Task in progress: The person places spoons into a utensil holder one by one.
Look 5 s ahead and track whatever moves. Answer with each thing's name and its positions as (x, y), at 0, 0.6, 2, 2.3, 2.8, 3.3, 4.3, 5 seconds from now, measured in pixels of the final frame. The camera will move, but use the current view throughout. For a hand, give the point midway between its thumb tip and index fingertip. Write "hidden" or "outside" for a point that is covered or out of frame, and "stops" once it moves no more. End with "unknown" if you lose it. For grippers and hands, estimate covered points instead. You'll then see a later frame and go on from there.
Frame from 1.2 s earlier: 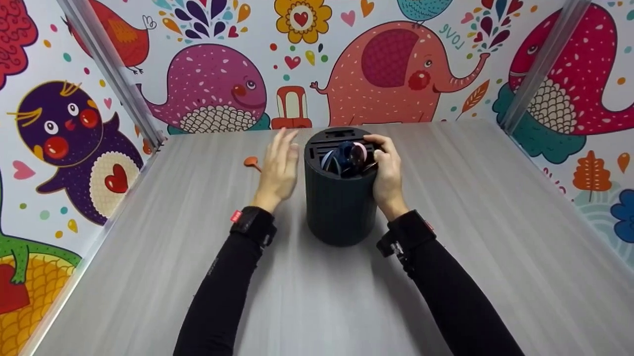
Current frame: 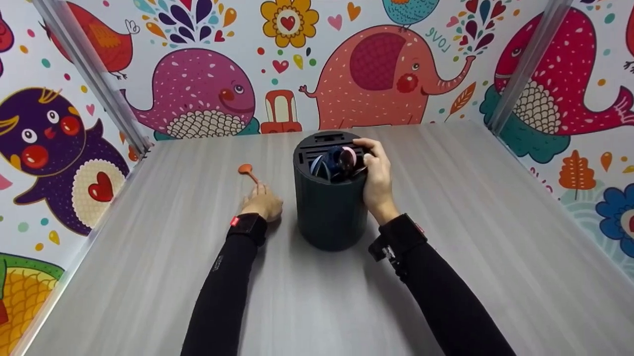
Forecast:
orange long-handled spoon: (260, 186) (264, 203) (265, 218) (266, 219) hidden hidden (269, 161) (294, 121)
left hand: (272, 196) (275, 219) (267, 185) (268, 193) (268, 202) (265, 193) (264, 109) (276, 58)

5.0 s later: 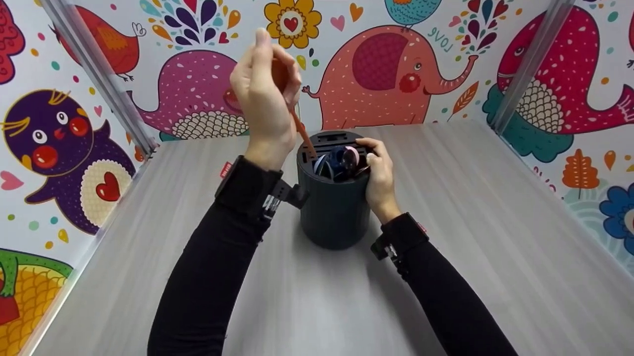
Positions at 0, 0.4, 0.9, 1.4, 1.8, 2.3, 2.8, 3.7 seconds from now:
orange long-handled spoon: (297, 121) (307, 136) (319, 155) (322, 161) (324, 166) (324, 171) stops
left hand: (280, 60) (299, 79) (326, 107) (330, 139) (326, 151) (322, 159) (321, 160) unknown

